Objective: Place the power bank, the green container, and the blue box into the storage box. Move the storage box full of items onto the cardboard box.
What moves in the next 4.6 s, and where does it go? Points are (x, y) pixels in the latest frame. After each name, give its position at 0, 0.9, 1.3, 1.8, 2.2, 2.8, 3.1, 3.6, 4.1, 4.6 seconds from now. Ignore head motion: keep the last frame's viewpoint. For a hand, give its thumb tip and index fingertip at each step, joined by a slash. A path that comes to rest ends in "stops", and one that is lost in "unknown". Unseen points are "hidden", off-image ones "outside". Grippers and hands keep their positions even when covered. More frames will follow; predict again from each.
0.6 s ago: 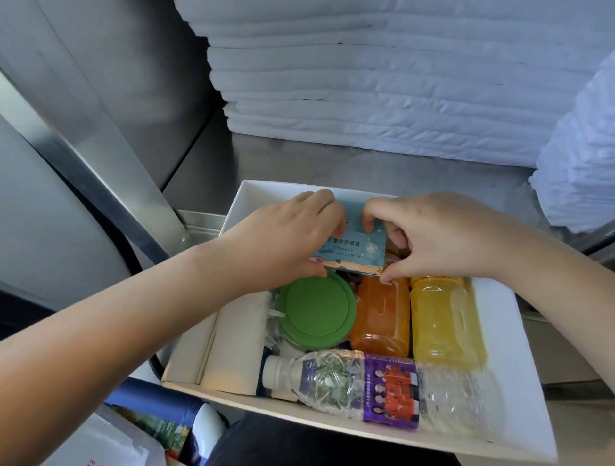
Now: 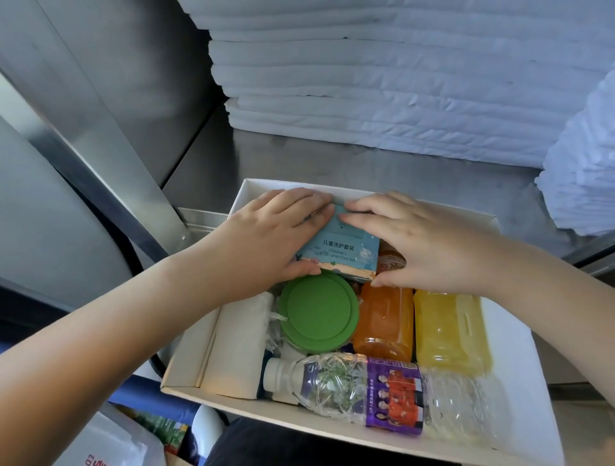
white storage box: (360, 322) (360, 322) (357, 309) (347, 306) (358, 347) (356, 379) (352, 409) outside hidden hidden
small blue box: (342, 242) (333, 243) (333, 243) (333, 243) (333, 243) (333, 243) (335, 244) (406, 299) outside hidden
left hand: (316, 267)/(317, 212) (243, 236)/(260, 187) (231, 233)/(262, 185) (238, 225)/(261, 182) (235, 232)/(259, 185) (286, 408)/(220, 402) (254, 376)/(226, 401) outside unknown
right hand: (367, 281)/(341, 211) (480, 244)/(456, 202) (495, 240)/(460, 196) (534, 402)/(469, 353) (437, 436)/(472, 428) (436, 452)/(478, 444) (530, 429)/(503, 440) outside unknown

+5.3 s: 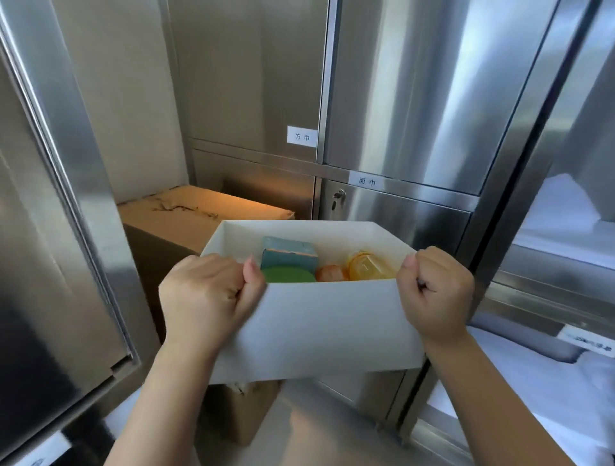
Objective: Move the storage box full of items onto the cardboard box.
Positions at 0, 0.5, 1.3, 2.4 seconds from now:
white storage box: (309, 298) (254, 205) (201, 176) (177, 169)
small blue box: (289, 255) (236, 196) (168, 180) (138, 172)
left hand: (242, 249)/(235, 291) (208, 180)/(206, 211) (187, 167)/(180, 186) (148, 159)/(144, 177)
right hand: (416, 245)/(417, 288) (312, 172)/(318, 198) (234, 153)/(235, 171) (201, 148)/(202, 163)

